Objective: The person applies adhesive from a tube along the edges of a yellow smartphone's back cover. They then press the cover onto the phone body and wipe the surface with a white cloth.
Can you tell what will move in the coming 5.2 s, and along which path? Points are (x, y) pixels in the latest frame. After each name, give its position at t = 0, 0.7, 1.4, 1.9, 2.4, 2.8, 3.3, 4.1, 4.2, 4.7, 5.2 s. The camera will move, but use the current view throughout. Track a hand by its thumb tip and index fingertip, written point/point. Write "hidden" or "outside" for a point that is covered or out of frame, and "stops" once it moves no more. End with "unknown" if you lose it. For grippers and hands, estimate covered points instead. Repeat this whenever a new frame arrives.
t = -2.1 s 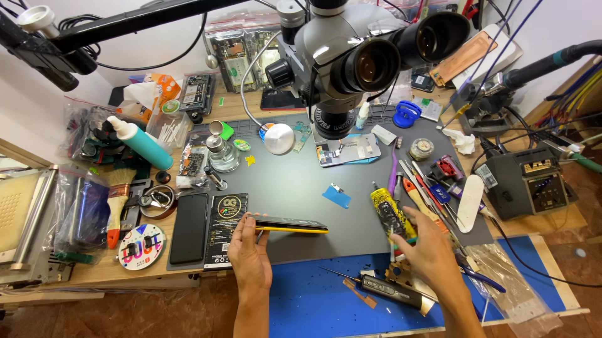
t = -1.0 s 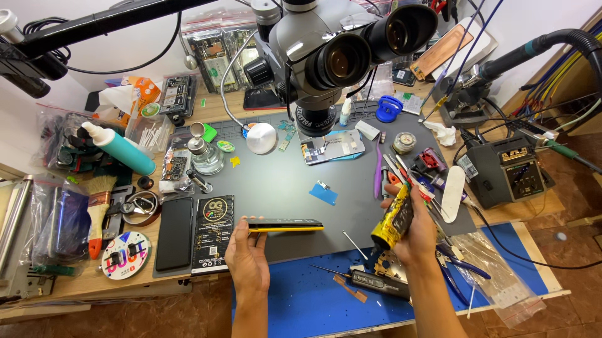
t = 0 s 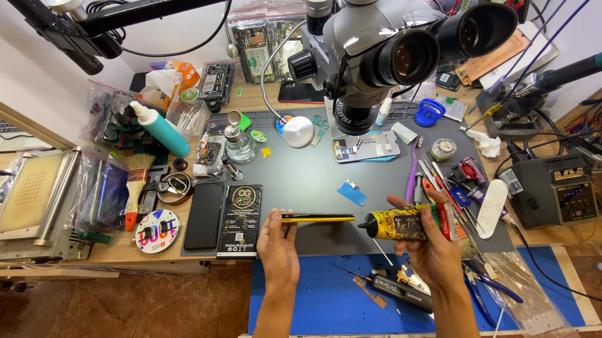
yellow and black adhesive tube: (409, 224) (419, 214) (397, 217) (363, 225) (329, 233) (325, 231) (322, 231) (320, 232) (320, 232) (323, 231) (326, 231)
right hand: (425, 212)/(426, 193) (483, 240)/(445, 205) (425, 229)/(397, 205) (368, 244)/(375, 228) (338, 247)/(344, 229) (334, 245)/(339, 227) (331, 246)/(333, 226) (331, 244)/(330, 226) (331, 243)/(331, 226) (333, 243)/(333, 226) (336, 242)/(336, 226)

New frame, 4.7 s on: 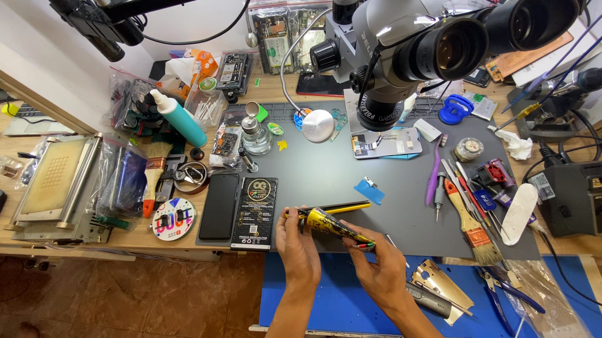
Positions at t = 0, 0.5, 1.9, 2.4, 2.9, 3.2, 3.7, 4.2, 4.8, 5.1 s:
yellow and black adhesive tube: (339, 229) (342, 229) (350, 227) (355, 227) (360, 226) (365, 227) (369, 226) (375, 226) (381, 225) (383, 225)
right hand: (349, 241)/(350, 224) (352, 241)/(353, 225) (361, 241)/(362, 224) (364, 240)/(367, 222) (369, 241)/(373, 223) (372, 240)/(378, 224) (378, 240)/(382, 224) (383, 239)/(386, 225) (389, 239)/(394, 226) (391, 238)/(397, 225)

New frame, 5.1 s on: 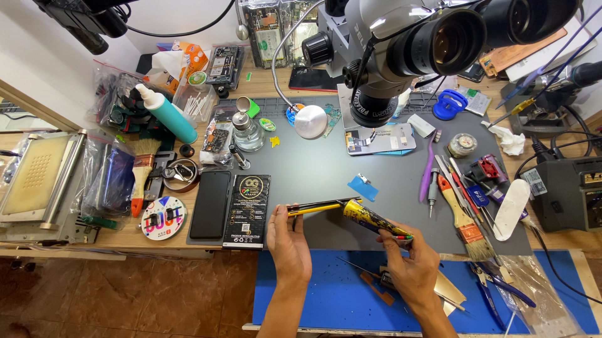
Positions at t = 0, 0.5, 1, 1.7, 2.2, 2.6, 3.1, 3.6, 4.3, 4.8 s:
yellow smartphone: (322, 206) (321, 206) (322, 205) (322, 205) (322, 205) (323, 205) (323, 206) (308, 200) (331, 200) (239, 200)
yellow and black adhesive tube: (376, 223) (382, 222) (387, 222) (394, 221) (397, 222) (398, 222) (399, 222) (433, 216) (447, 218) (348, 224)
left hand: (281, 211)/(280, 206) (281, 210)/(280, 206) (280, 210)/(279, 206) (281, 211)/(280, 206) (280, 210)/(280, 206) (281, 210)/(281, 207) (281, 211)/(279, 208) (276, 203)/(270, 193) (346, 229)/(314, 189) (223, 221)/(186, 198)
right hand: (385, 236)/(391, 222) (390, 235)/(395, 223) (394, 234)/(400, 223) (400, 233)/(407, 222) (404, 233)/(410, 223) (405, 233)/(412, 221) (404, 233)/(412, 221) (432, 227)/(443, 222) (457, 229)/(457, 225) (363, 217)/(370, 196)

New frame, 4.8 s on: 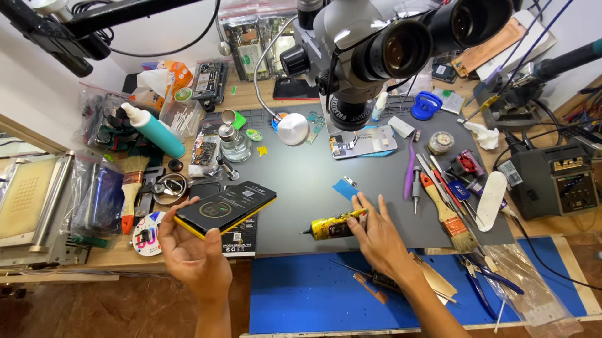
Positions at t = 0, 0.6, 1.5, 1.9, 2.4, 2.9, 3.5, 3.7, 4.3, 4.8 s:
yellow smartphone: (227, 208) (243, 210) (318, 224) (322, 226) (325, 227) (324, 226) (329, 228) (331, 226) stops
yellow and black adhesive tube: (337, 226) (331, 234) (408, 198) (412, 198) (411, 210) (407, 210) (402, 192) (380, 192) (362, 197) (359, 201)
small blue plastic card: (345, 190) (320, 213) (316, 204) stops
left hand: (211, 229)/(174, 210) (237, 228)/(202, 205) (334, 257)/(313, 223) (340, 262)/(330, 233) (341, 268)/(338, 243) (340, 269)/(337, 243) (340, 267)/(347, 253) (339, 264)/(352, 252) stops
right hand: (351, 217)/(356, 197) (348, 223)/(334, 208) (427, 207)/(411, 203) (444, 207)/(418, 195) (448, 200)/(434, 189) (443, 198)/(428, 190) (434, 172)/(413, 169) (400, 162)/(383, 169) (371, 168)/(366, 183) (364, 173)/(361, 186)

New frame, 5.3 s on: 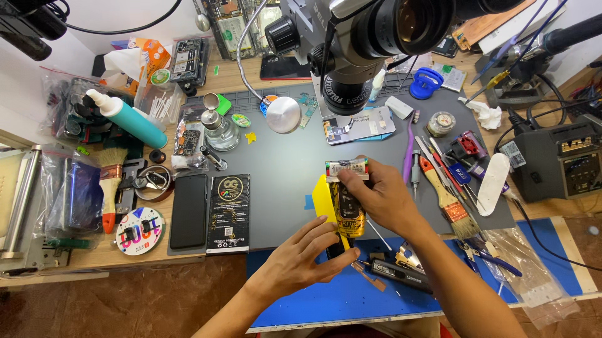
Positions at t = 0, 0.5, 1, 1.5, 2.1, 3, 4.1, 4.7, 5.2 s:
yellow and black adhesive tube: (347, 197) (343, 200) (338, 199) (335, 198) (331, 195) (325, 185) (318, 171) (316, 166) (313, 162)
right hand: (342, 173)/(352, 188) (335, 178)/(346, 188) (329, 179)/(346, 189) (324, 179)/(343, 190) (320, 177)/(335, 185) (312, 171)/(331, 176) (305, 158)/(323, 160) (304, 152)/(319, 155) (300, 148)/(318, 151)

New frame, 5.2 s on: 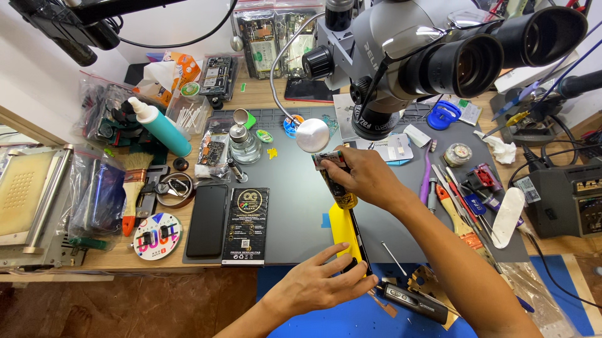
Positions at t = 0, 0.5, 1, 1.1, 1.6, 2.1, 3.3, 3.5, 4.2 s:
yellow smartphone: (347, 238) (346, 240) (347, 241) (347, 241) (347, 241) (346, 239) (322, 208) (322, 209) (341, 236)
yellow and black adhesive tube: (337, 180) (333, 179) (334, 176) (335, 177) (336, 176) (376, 191) (417, 229) (423, 230) (423, 230)
left hand: (358, 276)/(374, 278) (355, 278)/(372, 282) (348, 280)/(370, 288) (344, 280)/(369, 289) (346, 280)/(368, 290) (357, 288)/(369, 285) (329, 229)/(310, 182) (324, 229)/(309, 181) (342, 263)/(333, 203)
right hand: (325, 166)/(341, 170) (323, 165)/(338, 167) (325, 164)/(335, 163) (325, 164)/(336, 164) (325, 162)/(336, 163) (383, 177)/(387, 179) (407, 207)/(405, 196) (413, 212)/(424, 192) (342, 269)/(341, 216)

